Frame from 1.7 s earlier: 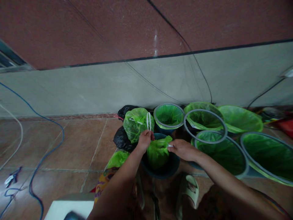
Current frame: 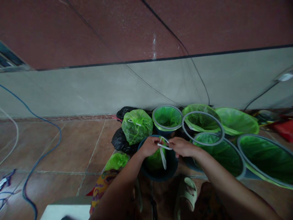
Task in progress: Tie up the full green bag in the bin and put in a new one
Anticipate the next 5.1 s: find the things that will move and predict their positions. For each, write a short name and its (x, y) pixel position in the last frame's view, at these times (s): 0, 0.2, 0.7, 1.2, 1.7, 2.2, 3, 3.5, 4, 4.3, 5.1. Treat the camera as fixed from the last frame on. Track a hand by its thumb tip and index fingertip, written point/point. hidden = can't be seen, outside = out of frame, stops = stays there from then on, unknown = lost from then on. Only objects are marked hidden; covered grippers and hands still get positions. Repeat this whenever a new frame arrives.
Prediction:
left hand: (162, 146)/(164, 146) (162, 149)/(168, 146) (163, 142)/(166, 142) (161, 140)/(165, 139) (162, 139)/(165, 138) (157, 144)/(161, 145) (157, 137)/(157, 142) (165, 143)/(164, 145) (163, 142)/(163, 142) (163, 145)/(161, 143) (159, 140)/(160, 140)
right hand: (167, 146)/(169, 152) (168, 140)/(161, 139) (166, 145)/(159, 141) (167, 137)/(165, 134) (166, 137)/(164, 138) (171, 141)/(169, 144) (172, 137)/(169, 138) (164, 137)/(160, 131) (166, 143)/(164, 146) (164, 144)/(164, 149) (160, 140)/(161, 146)

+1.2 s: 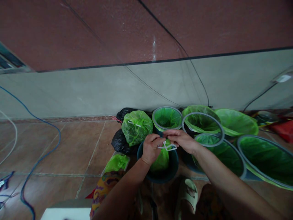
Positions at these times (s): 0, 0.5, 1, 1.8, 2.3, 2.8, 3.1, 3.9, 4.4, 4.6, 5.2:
left hand: (162, 141)/(166, 141) (162, 140)/(166, 139) (158, 145)/(161, 147) (158, 138)/(157, 143) (165, 144)/(165, 146) (163, 143)/(163, 144) (163, 146)/(161, 144) (160, 141)/(160, 141) (153, 146)/(156, 147) (152, 147)/(154, 144) (160, 160)/(162, 154)
right hand: (167, 138)/(165, 135) (166, 138)/(164, 139) (172, 143)/(170, 145) (173, 138)/(170, 139) (164, 138)/(160, 132) (166, 144)/(165, 147) (164, 145)/(165, 151) (160, 141)/(161, 147) (170, 145)/(168, 148) (169, 145)/(169, 148) (169, 156)/(161, 143)

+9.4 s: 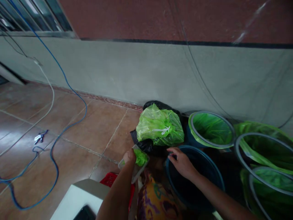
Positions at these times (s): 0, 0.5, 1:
empty green bin bag: (139, 158) (141, 154) (229, 175)
left hand: (133, 153)/(134, 152) (137, 139)/(141, 141) (204, 139)/(194, 138)
right hand: (170, 155)/(166, 150) (184, 160)/(179, 148) (280, 161)/(262, 169)

